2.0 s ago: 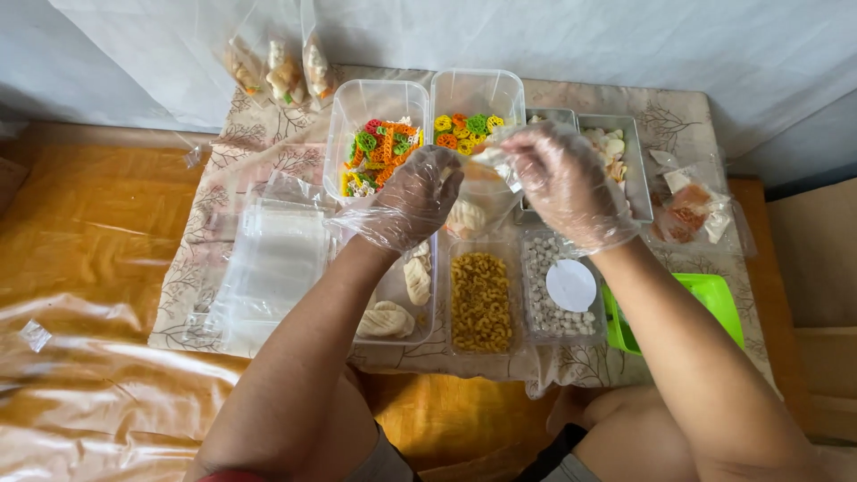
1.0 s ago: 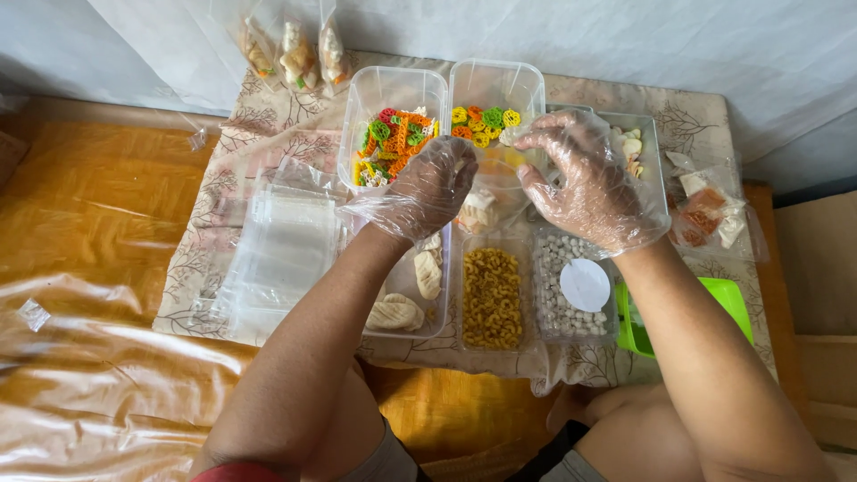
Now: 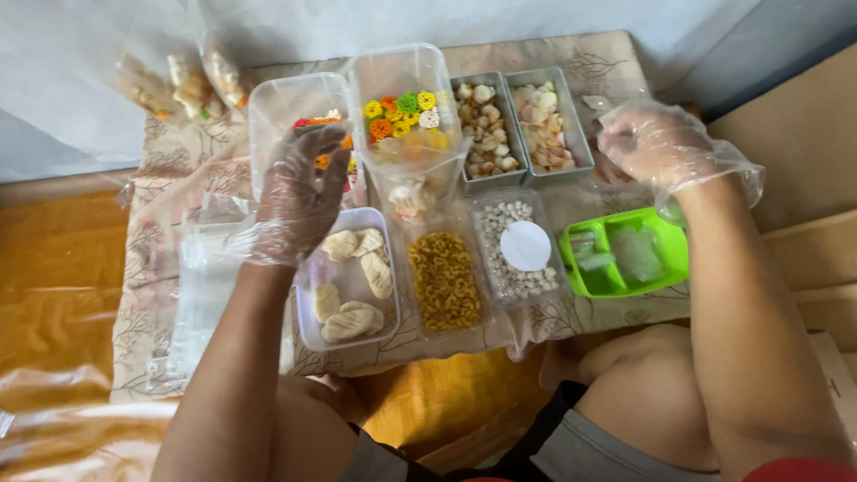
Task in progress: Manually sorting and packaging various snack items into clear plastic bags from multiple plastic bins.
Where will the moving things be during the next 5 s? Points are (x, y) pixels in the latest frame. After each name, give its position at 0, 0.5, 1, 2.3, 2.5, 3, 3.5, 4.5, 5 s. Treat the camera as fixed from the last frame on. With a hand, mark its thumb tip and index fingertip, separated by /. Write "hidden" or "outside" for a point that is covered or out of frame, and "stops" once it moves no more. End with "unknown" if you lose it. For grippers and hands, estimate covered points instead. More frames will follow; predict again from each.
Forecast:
small clear zip bag: hidden hidden (636, 247) (430, 238) (430, 234) (428, 241) (428, 235) (396, 220) (403, 229)
left hand: (345, 154)/(343, 131) (337, 176)/(342, 168) (352, 197)/(359, 190) (416, 217)/(410, 220) (416, 218)/(408, 222) (421, 223)/(417, 226) (445, 255)/(433, 211) (408, 213)/(402, 208) (416, 231)/(407, 213)
right hand: (609, 148)/(609, 145) (636, 245)/(642, 234) (643, 231)/(645, 226) (457, 224)/(451, 217) (453, 222)/(451, 214) (445, 243)/(441, 228) (433, 227)/(441, 234) (432, 237)/(430, 228) (406, 309)/(418, 266)

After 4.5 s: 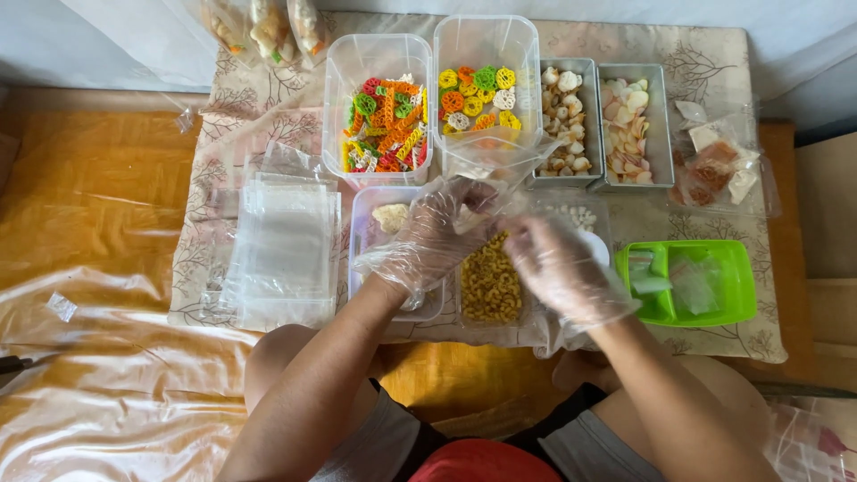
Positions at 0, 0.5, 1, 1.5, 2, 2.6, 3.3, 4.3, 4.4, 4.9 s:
small clear zip bag: (485, 212) (487, 220) (488, 224) (477, 226) (489, 239) (492, 246) stops
handful of yellow macaroni: hidden hidden hidden (500, 250) (522, 257) (520, 249) (525, 246) (529, 240) stops
left hand: (501, 207)/(493, 199) (503, 226)/(493, 203) (504, 237)/(506, 211) (498, 237)/(492, 198) (491, 256)/(494, 219) (496, 262)/(497, 233) stops
right hand: (513, 232)/(510, 221) (458, 291)/(476, 249) (487, 270)/(493, 251) (494, 258)/(492, 242) (521, 255)/(515, 247) (517, 255)/(514, 238) (518, 251)/(515, 242) (526, 251)/(516, 227) (527, 250)/(516, 225) (518, 251)/(515, 227)

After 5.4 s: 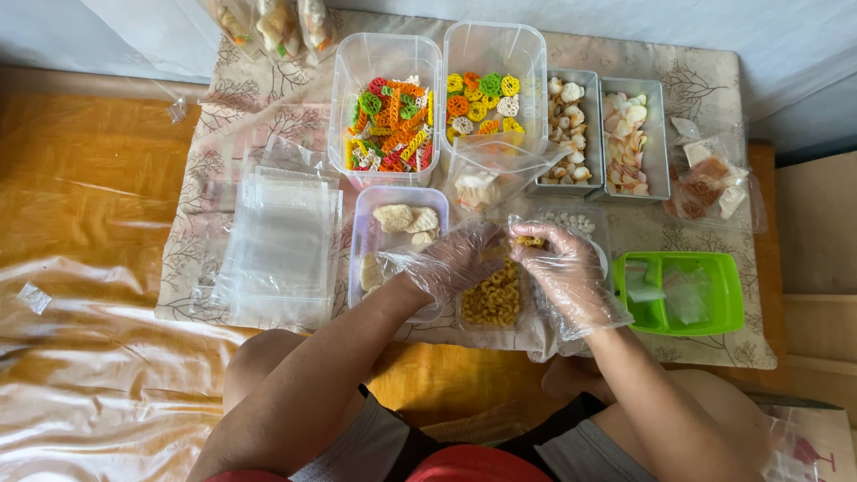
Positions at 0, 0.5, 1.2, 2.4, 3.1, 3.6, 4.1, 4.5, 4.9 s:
handful of yellow macaroni: (528, 242) (526, 243) (531, 243) (527, 243) (527, 246) (528, 244) (508, 244) stops
right hand: (514, 251)/(515, 230) (517, 253)/(515, 232) (520, 251)/(513, 228) (525, 252)/(514, 231) (525, 256)/(511, 234) (528, 246)/(514, 224) (532, 250)/(514, 222) (513, 256)/(512, 227) (510, 250)/(505, 235)

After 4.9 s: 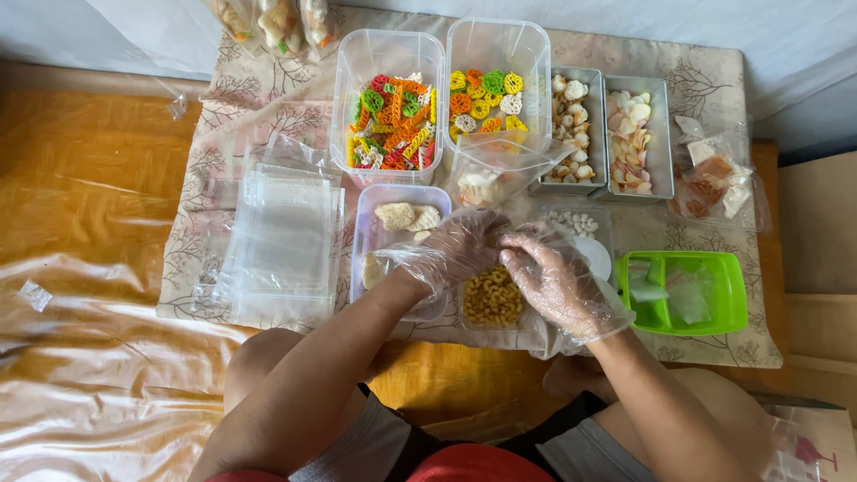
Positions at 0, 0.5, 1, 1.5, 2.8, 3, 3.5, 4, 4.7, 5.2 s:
small clear zip bag: (494, 238) (494, 229) (492, 229) (496, 242) (499, 240) (499, 240) (486, 210) (518, 198) (526, 217) (529, 228)
handful of yellow macaroni: (504, 241) (502, 240) (498, 235) (495, 246) (497, 247) (499, 244) (485, 211) (519, 200) (524, 220) hidden
pinch of yellow macaroni: hidden hidden (493, 268) (516, 240) (509, 236) (502, 241) (485, 210) (519, 198) (524, 218) hidden
left hand: (503, 249)/(505, 225) (502, 234)/(505, 218) (500, 247)/(499, 216) (496, 258)/(497, 231) (498, 259)/(501, 228) (496, 258)/(497, 232) (504, 224)/(497, 192) (536, 222)/(524, 190) (525, 228)/(521, 218) (526, 238)/(529, 222)
right hand: (511, 247)/(505, 232) (471, 287)/(470, 267) (481, 277)/(490, 262) (513, 252)/(508, 239) (511, 238)/(513, 230) (510, 238)/(507, 232) (510, 245)/(521, 218) (515, 227)/(521, 212) (542, 228)/(552, 210) (545, 238)/(545, 227)

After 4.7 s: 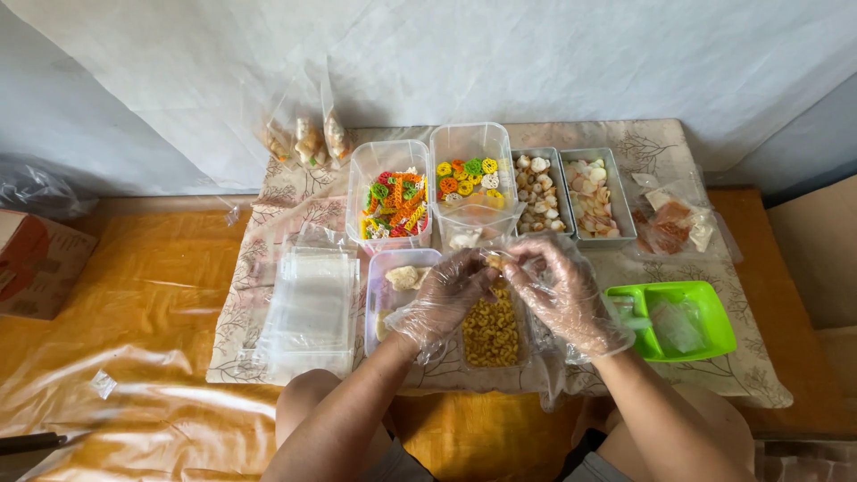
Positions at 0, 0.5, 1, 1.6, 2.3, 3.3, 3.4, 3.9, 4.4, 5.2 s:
large clear zip pouch of snacks: (475, 225) (475, 225) (475, 225) (475, 225) (479, 230) (477, 234) (478, 231) (498, 230) (496, 224) (514, 189)
small clear zip bag: (495, 261) (498, 269) (503, 280) (496, 278) (469, 211) (478, 244) (479, 242) (482, 258) (494, 259) (506, 228)
handful of yellow macaroni: (494, 264) hidden hidden (494, 283) (472, 213) (478, 247) (479, 245) (481, 260) (494, 263) (507, 234)
pinch of yellow macaroni: (494, 262) hidden hidden (494, 282) (472, 211) (478, 245) (479, 244) (482, 258) (495, 260) (507, 230)
left hand: (498, 271)/(495, 264) (499, 278)/(501, 266) (502, 280)/(498, 270) (495, 268)/(491, 266) (460, 229)/(461, 209) (443, 219)/(445, 215) (443, 215)/(446, 211) (444, 214)/(448, 216) (435, 217)/(445, 219) (486, 258)/(468, 232)
right hand: (507, 267)/(510, 252) (507, 273)/(506, 264) (516, 283)/(514, 277) (514, 279)/(514, 272) (519, 203)/(523, 199) (510, 215)/(512, 211) (517, 208)/(518, 203) (550, 220)/(550, 206) (538, 239)/(538, 241) (549, 235)/(550, 227)

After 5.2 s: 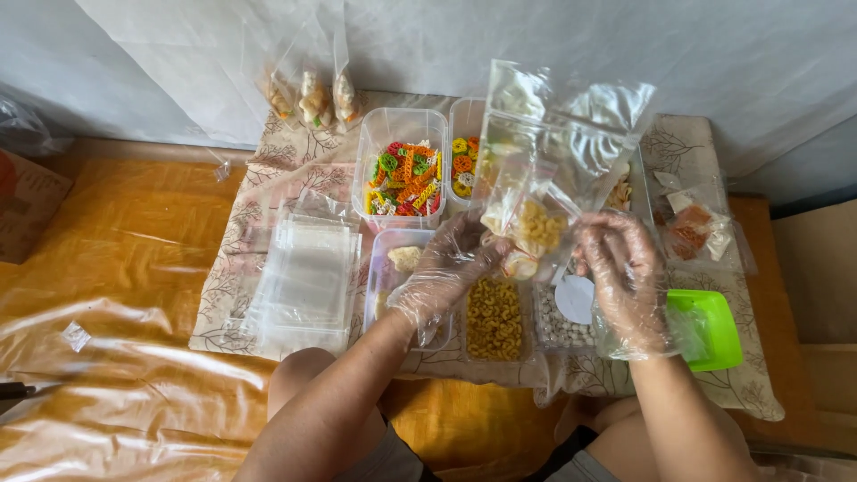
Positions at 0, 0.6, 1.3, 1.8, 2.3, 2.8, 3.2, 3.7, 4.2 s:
large clear zip pouch of snacks: (550, 174) (567, 173) (627, 170) (560, 179) (558, 176) (560, 178) (559, 185) (544, 181) (552, 183)
left hand: (516, 249)/(495, 217) (516, 254)/(497, 218) (540, 290)/(529, 247) (492, 228)/(492, 225) (480, 220)/(484, 227) (485, 224)/(488, 226) (485, 223)/(483, 225) stops
right hand: (586, 230)/(587, 221) (574, 232)/(574, 222) (541, 257)/(551, 232) (566, 252)/(543, 222) (562, 237)/(550, 208) (572, 232)/(565, 222) (570, 240)/(565, 227) (556, 255)/(562, 232) (550, 253)/(555, 224)

